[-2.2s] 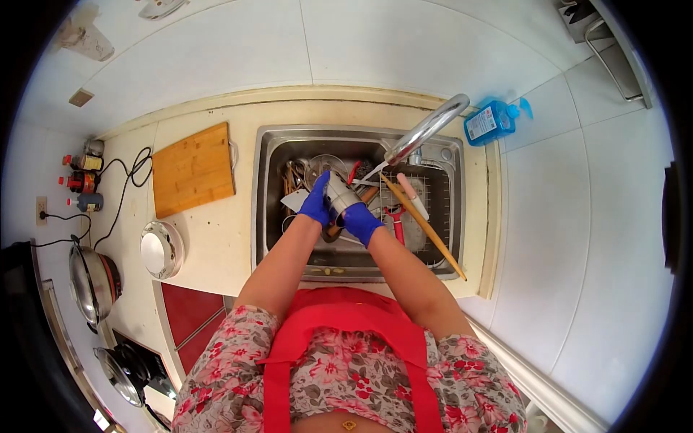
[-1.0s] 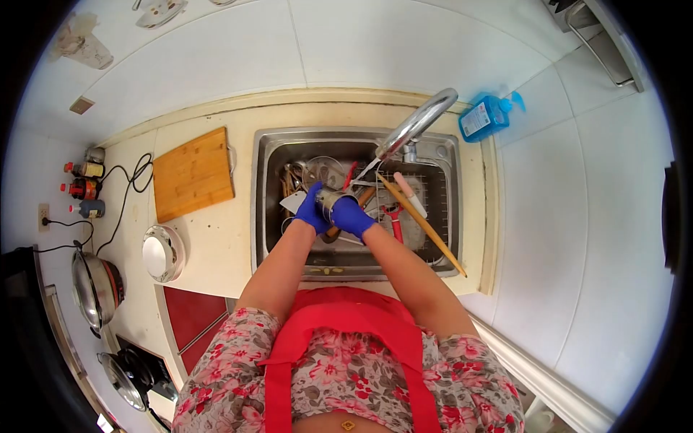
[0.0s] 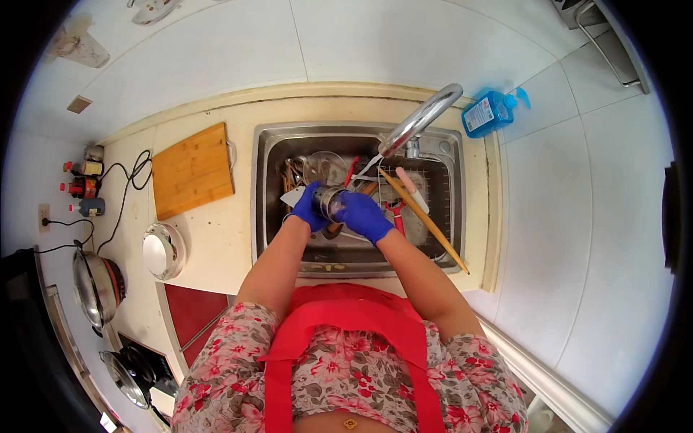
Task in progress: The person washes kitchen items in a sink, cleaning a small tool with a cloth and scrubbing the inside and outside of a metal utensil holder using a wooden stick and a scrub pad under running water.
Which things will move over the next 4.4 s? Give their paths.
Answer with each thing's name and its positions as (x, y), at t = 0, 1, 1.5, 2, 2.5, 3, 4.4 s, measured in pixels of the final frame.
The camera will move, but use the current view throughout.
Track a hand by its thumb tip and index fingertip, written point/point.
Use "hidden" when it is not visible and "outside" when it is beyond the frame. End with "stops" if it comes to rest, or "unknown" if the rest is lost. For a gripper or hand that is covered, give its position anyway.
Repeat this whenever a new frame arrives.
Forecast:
perforated steel utensil holder: (329, 201) (339, 195) (337, 195) (341, 197) (335, 190) (342, 181) (349, 191)
pink dishcloth: hidden hidden hidden hidden hidden (353, 207) (352, 186)
left hand: (317, 180)/(338, 186) (324, 177)/(337, 180) (327, 175)/(344, 186) (329, 175)/(341, 181) (321, 168)/(333, 174) (328, 173)/(343, 172) (356, 187)/(357, 174)
right hand: (341, 207)/(338, 202) (324, 191)/(320, 184) (322, 203)/(317, 192) (326, 208)/(320, 197) (341, 214)/(339, 209) (339, 199)/(343, 186) (350, 182)/(345, 165)

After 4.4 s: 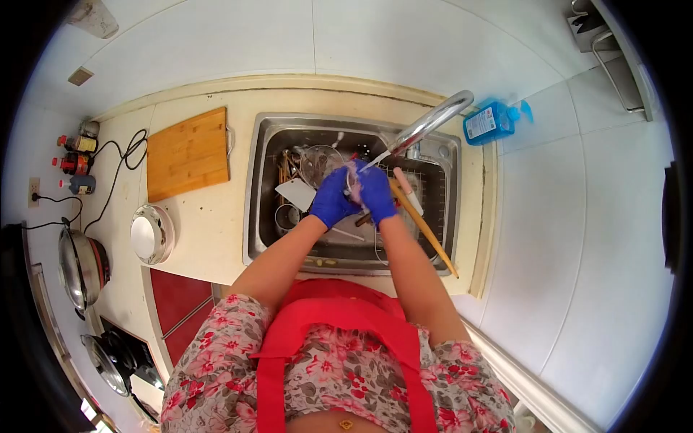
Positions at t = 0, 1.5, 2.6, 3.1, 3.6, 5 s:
perforated steel utensil holder: (350, 186) (347, 201) (332, 188) (333, 186) (336, 197) (335, 177)
pink dishcloth: (354, 182) (336, 223) hidden hidden (399, 200) (399, 200)
steel wool scrub pad: hidden hidden hidden (374, 164) (340, 199) (344, 173)
left hand: (357, 183)/(358, 170) (335, 178)/(352, 190) (317, 172)/(337, 173) (312, 173)/(338, 169) (326, 174)/(351, 180) (313, 161)/(338, 162)
right hand: (351, 178)/(347, 161) (334, 238)/(332, 233) (346, 159)/(349, 156) (383, 175)/(389, 175) (353, 222)/(350, 201) (424, 226)/(409, 211)

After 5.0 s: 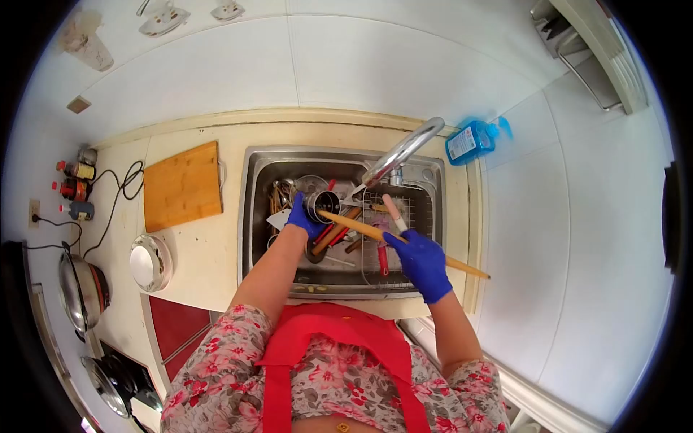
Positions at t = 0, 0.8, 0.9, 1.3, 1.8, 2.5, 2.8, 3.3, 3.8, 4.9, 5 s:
perforated steel utensil holder: (322, 207) (313, 213) (310, 216) (317, 217) (315, 210) (312, 210) (320, 217) stops
long wooden stick: (403, 242) (390, 249) (385, 252) (392, 249) (392, 254) (407, 252) (396, 253) (406, 251) (390, 262) (389, 269) (392, 260)
steel wool scrub pad: (326, 205) (328, 213) (328, 215) (329, 219) (328, 211) (319, 214) (331, 221) stops
left hand: (300, 193)/(324, 193) (301, 195)/(315, 198) (297, 196)/(309, 201) (300, 200)/(322, 202) (298, 192)/(317, 194) (295, 198)/(316, 194) (306, 199)/(324, 200) (301, 197)/(321, 200) (304, 192)/(324, 195) (306, 195)/(323, 201) (303, 195)/(321, 200)
right hand: (405, 250)/(390, 236) (361, 239)/(361, 233) (364, 246)/(361, 239) (370, 241)/(367, 227) (361, 242)/(352, 227) (375, 240)/(368, 228) (351, 237)/(349, 230) (360, 236)/(356, 228) (357, 238)/(349, 223) (357, 248)/(349, 236) (359, 245)/(350, 234)

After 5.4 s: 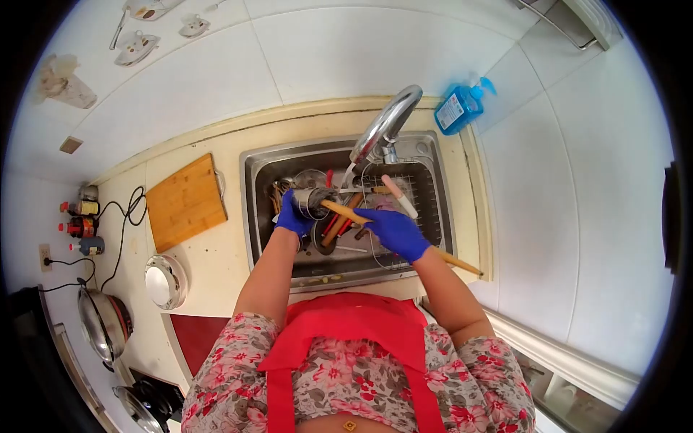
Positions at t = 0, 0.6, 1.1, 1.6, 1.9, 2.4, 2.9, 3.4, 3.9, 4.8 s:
perforated steel utensil holder: (309, 202) (326, 188) (338, 192) (334, 180) (336, 203) (335, 184) (339, 186) (339, 190) (336, 183) (333, 190)
long wooden stick: (398, 235) (420, 239) (423, 233) (427, 232) (427, 232) (427, 232) (427, 232) (427, 232) (427, 232) (428, 242)
steel wool scrub pad: (319, 199) (365, 193) (385, 180) hidden hidden hidden hidden hidden hidden hidden
left hand: (290, 189)/(310, 188) (341, 197)/(340, 187) (349, 199)/(353, 192) (320, 174)/(321, 173) (331, 187)/(334, 189) (323, 167)/(341, 170) (327, 171)/(345, 173) (333, 173)/(350, 174) (338, 191)/(342, 191) (345, 204)/(328, 181)
right hand: (376, 228)/(367, 213) (411, 234)/(409, 219) (415, 224)/(414, 211) (354, 184)/(353, 183) (351, 174)/(349, 185) (345, 170)/(338, 170) (352, 170)/(344, 172) (331, 192)/(337, 175) (340, 196)/(352, 175) (411, 229)/(409, 220)

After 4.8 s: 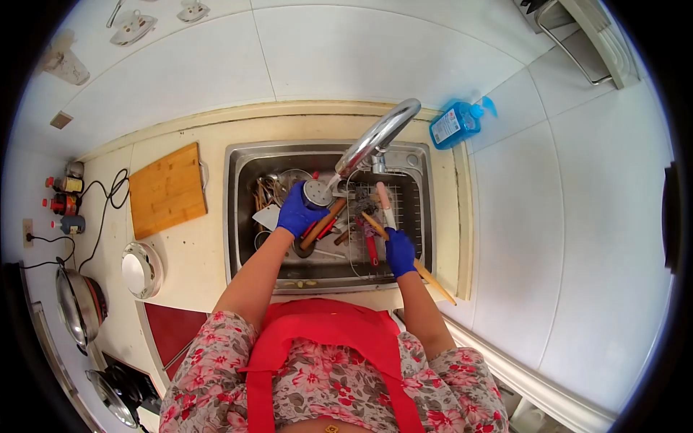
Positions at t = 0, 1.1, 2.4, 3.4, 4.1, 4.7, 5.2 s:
perforated steel utensil holder: (316, 195) (312, 187) (316, 204) (315, 200) (316, 203) (320, 207) (319, 209)
long wooden stick: (408, 257) hidden (397, 244) stops
steel wool scrub pad: hidden (378, 192) (317, 199) (331, 202) (322, 204) (327, 200) (314, 213)
right hand: (392, 241)/(391, 231) (381, 196)/(380, 188) (314, 203)/(315, 197) (327, 212)/(327, 205) (326, 208)/(327, 206) (327, 205)/(328, 204) (316, 216)/(318, 214)

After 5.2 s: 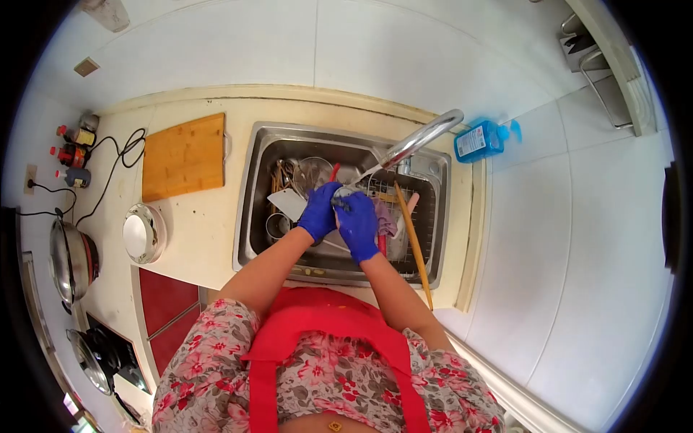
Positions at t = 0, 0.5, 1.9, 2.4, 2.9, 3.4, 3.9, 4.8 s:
perforated steel utensil holder: (344, 199) (348, 197) (341, 180) (342, 190) (344, 192) (344, 196) (345, 196) (337, 191)
steel wool scrub pad: (341, 201) (356, 189) (361, 200) (352, 196) (360, 193) (372, 193) (342, 191) (348, 196)
left hand: (348, 211)/(342, 188) (354, 210)/(347, 183) (348, 193)/(335, 168) (351, 203)/(340, 177) (353, 206)/(339, 177) (353, 211)/(342, 182) (354, 211)/(347, 181) (336, 162)/(327, 173)
right hand: (343, 204)/(344, 203) (351, 192)/(352, 189) (355, 206)/(358, 199) (352, 201)/(353, 197) (355, 202)/(357, 198) (365, 198)/(368, 195) (350, 191)/(352, 187) (344, 204)/(350, 187)

